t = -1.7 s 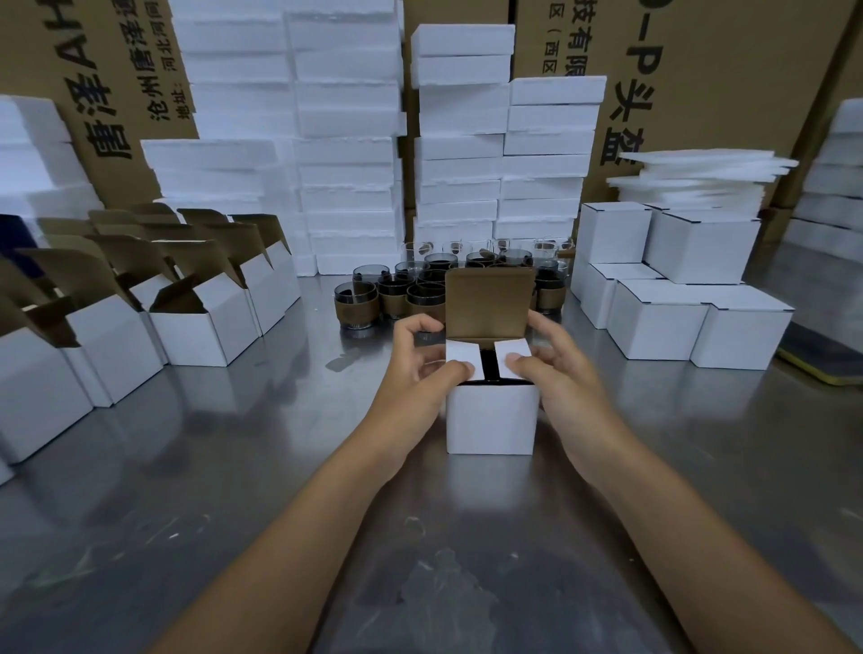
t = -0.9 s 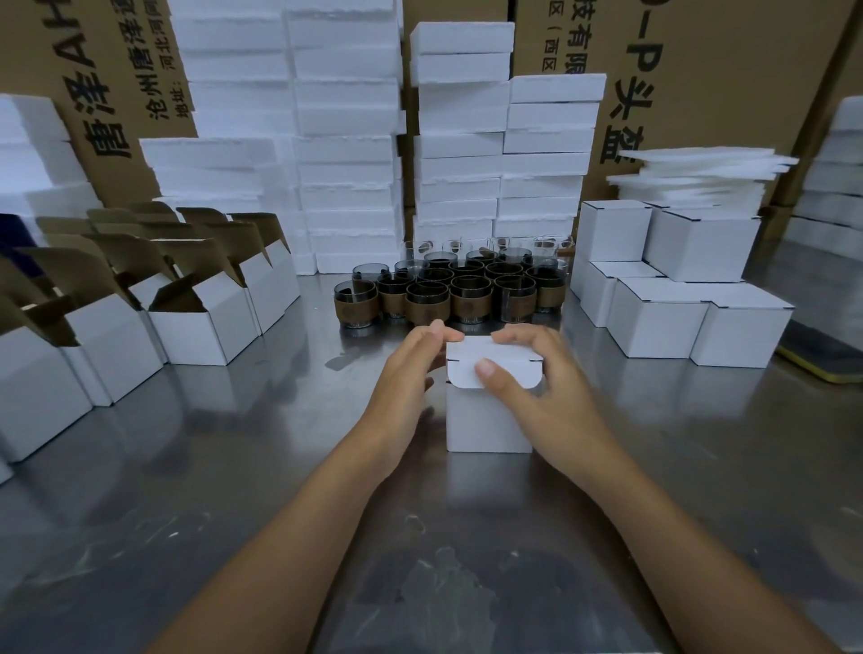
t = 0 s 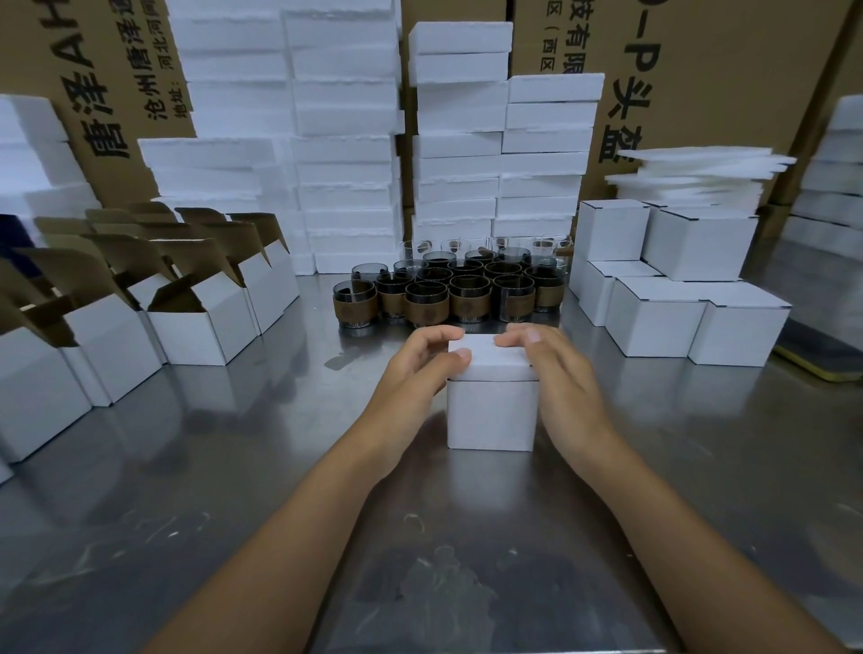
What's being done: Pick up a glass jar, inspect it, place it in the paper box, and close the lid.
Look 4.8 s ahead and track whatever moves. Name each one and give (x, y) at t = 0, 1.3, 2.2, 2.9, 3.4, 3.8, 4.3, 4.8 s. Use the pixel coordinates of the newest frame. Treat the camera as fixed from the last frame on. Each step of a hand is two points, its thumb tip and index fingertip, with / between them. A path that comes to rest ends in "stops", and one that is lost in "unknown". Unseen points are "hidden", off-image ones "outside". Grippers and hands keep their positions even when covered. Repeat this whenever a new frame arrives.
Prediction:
small white paper box: (492, 395) (489, 380) (643, 262) (632, 241) stops
small white paper box: (201, 321) (201, 321) (201, 321) (201, 321) (201, 321) (201, 321) (219, 323) (399, 318)
left hand: (466, 351)/(469, 333) (470, 354)/(460, 316) (443, 346)/(443, 328) (446, 346)/(450, 327) (381, 334)/(383, 320) (225, 316)/(198, 293) (221, 319)/(212, 311) (412, 319)/(410, 312)
right hand: (523, 332)/(493, 345) (450, 392)/(496, 338) (603, 232)/(637, 198) (591, 234)/(624, 200) (511, 384)/(504, 375) (512, 385)/(504, 381) (510, 380)/(503, 375) (510, 378)/(505, 363)

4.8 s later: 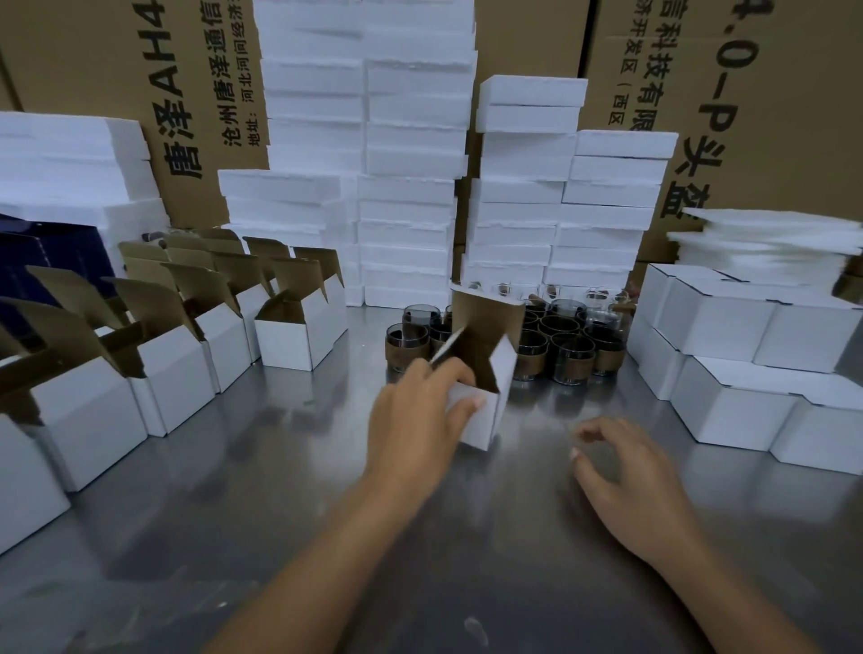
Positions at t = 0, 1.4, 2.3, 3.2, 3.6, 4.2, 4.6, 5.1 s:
small white paper box: (472, 394) (564, 399) (585, 428) stops
glass jar with brown sleeve: hidden (482, 358) (472, 399) (539, 441) (566, 422) (570, 426) (566, 436) (558, 433)
left hand: (478, 387)/(476, 379) (481, 369)/(481, 337) (482, 391)/(449, 355) (530, 433)/(513, 401) (511, 410)/(533, 403) (516, 409)/(542, 401) (526, 419)/(552, 409) (537, 448)/(538, 390)
right hand: (574, 457)/(569, 441) (536, 445)/(581, 371) (551, 435)/(602, 374) (529, 469)/(545, 408) (573, 413)/(556, 411) (557, 425)/(574, 400) (520, 459)/(572, 401) (521, 468)/(570, 399)

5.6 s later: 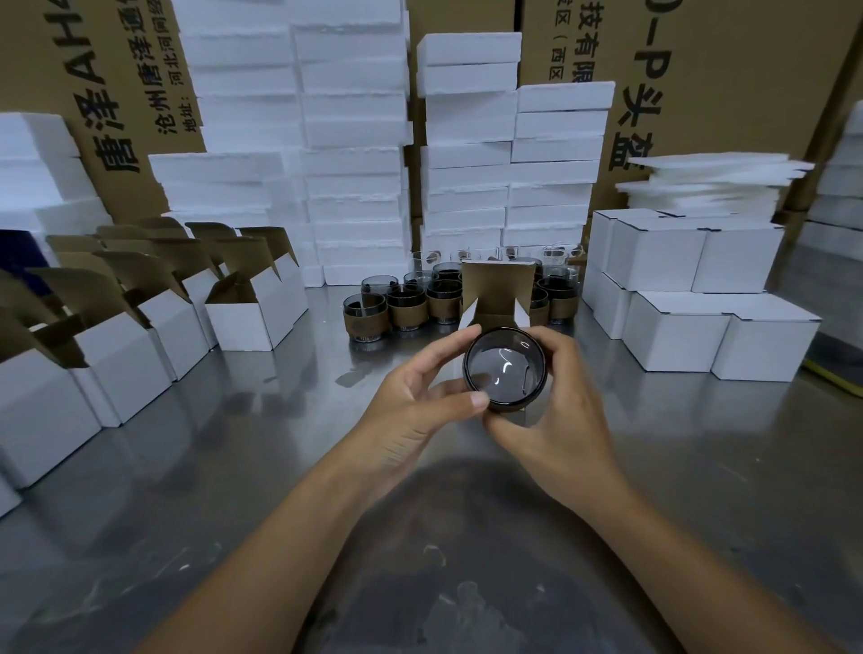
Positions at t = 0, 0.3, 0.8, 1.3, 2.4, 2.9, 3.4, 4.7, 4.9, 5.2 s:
small white paper box: (495, 321) (495, 321) (495, 321) (495, 321) (495, 375) (499, 388) (517, 402) stops
glass jar with brown sleeve: (506, 369) (504, 366) (505, 365) (505, 372) (512, 344) (514, 336) (519, 336) (538, 326) (535, 330) (524, 339)
left hand: (486, 403)/(485, 330) (484, 390)/(482, 330) (477, 371)/(488, 336) (482, 371)/(484, 347) (467, 383)/(474, 334) (476, 371)/(477, 351) (486, 383)/(478, 376) (502, 388)/(486, 384) stops
right hand: (475, 407)/(514, 334) (470, 404)/(516, 334) (505, 367)/(490, 353) (515, 350)/(471, 373) (505, 371)/(521, 311) (483, 369)/(528, 304) (512, 354)/(528, 301) (508, 355)/(560, 286) (503, 361)/(556, 286) (507, 372)/(517, 322)

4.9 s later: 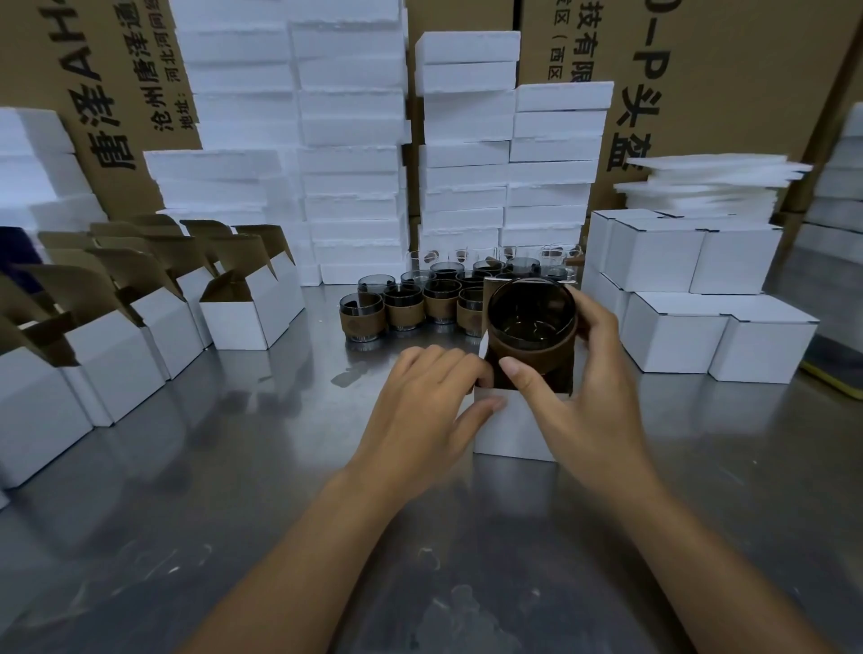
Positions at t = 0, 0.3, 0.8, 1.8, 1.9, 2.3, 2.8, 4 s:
small white paper box: (518, 410) (516, 407) (512, 406) (513, 407) (514, 406) (511, 406) (503, 409) (487, 395)
glass jar with brown sleeve: (531, 330) (521, 339) (511, 367) hidden hidden hidden hidden hidden
left hand: (502, 390)/(483, 386) (499, 388)/(479, 385) (497, 390)/(478, 384) (475, 362)/(504, 369) (477, 368)/(499, 371) (471, 362)/(494, 352) (488, 363)/(484, 349) (463, 367)/(444, 328)
right hand: (499, 362)/(553, 286) (503, 373)/(514, 322) (515, 373)/(513, 387) (531, 360)/(538, 311) (531, 361)/(537, 322) (550, 352)/(530, 353) (509, 367)/(510, 343) (469, 421)/(490, 358)

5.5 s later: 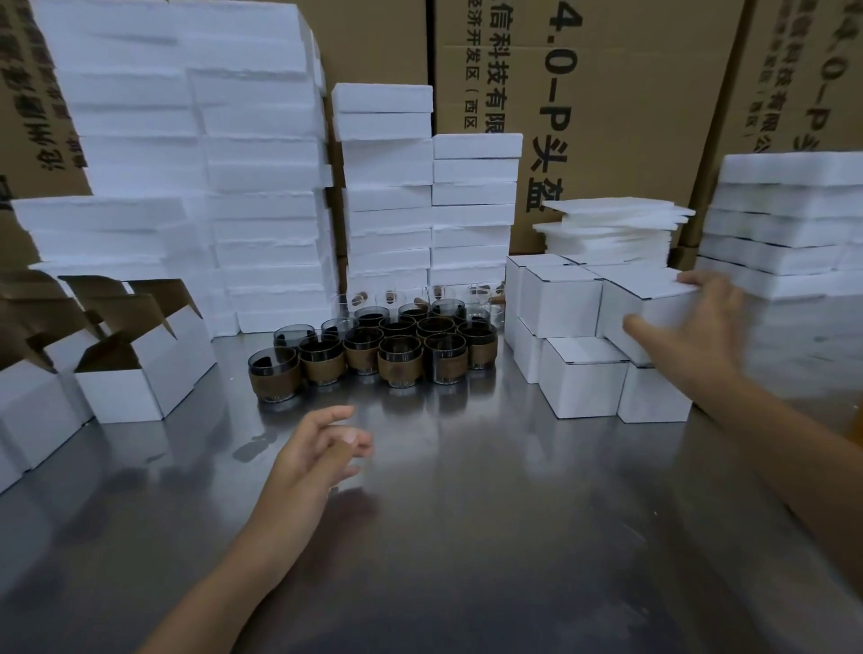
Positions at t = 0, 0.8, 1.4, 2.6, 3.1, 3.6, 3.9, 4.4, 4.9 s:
small white paper box: (134, 379) (134, 379) (134, 379) (328, 426) (314, 428) (331, 420) stops
glass jar with brown sleeve: (446, 360) (446, 360) (446, 360) (446, 360) (446, 360) (446, 360) (447, 364) (448, 395) (403, 435)
left hand: (354, 432)/(360, 410) (333, 436)/(340, 424) (157, 385)/(157, 365) (349, 418)/(343, 407) (331, 420)/(303, 380) (332, 418)/(319, 375) (332, 417)/(301, 362) (294, 404)/(268, 374) (399, 441)/(380, 399)
right hand: (628, 314)/(676, 278) (424, 416)/(421, 403) (419, 440)/(412, 446) (428, 435)/(420, 439) (432, 422)/(426, 426) (446, 367)/(451, 328) (443, 375)/(445, 358) (424, 407)/(450, 363) (361, 456)/(416, 399)

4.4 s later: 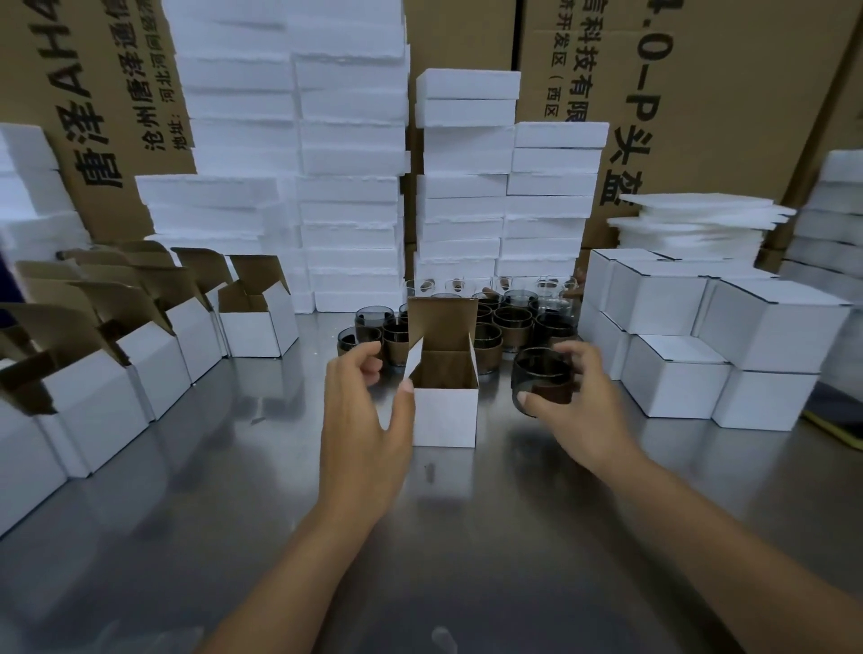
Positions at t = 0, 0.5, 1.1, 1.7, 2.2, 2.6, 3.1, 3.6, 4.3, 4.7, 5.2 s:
glass jar with brown sleeve: (542, 383) (526, 418) (493, 425) (498, 427) (508, 423) (513, 410) (513, 428) (512, 427) (517, 426) stops
left hand: (406, 379)/(386, 348) (533, 420)/(502, 379) (468, 405)/(490, 408) (470, 401)/(504, 401) (470, 401)/(505, 406) (461, 398)/(497, 397) (469, 403)/(509, 406) (487, 419)/(509, 408) (508, 442)/(491, 390) (481, 412)/(506, 406) (497, 427)/(509, 414)
right hand: (517, 393)/(545, 352) (477, 433)/(532, 382) (463, 450)/(505, 380) (472, 435)/(503, 381) (478, 433)/(516, 385) (502, 406)/(525, 383) (471, 458)/(519, 378) (474, 458)/(521, 373) (474, 455)/(527, 371) (482, 434)/(532, 373) (506, 401)/(512, 399)

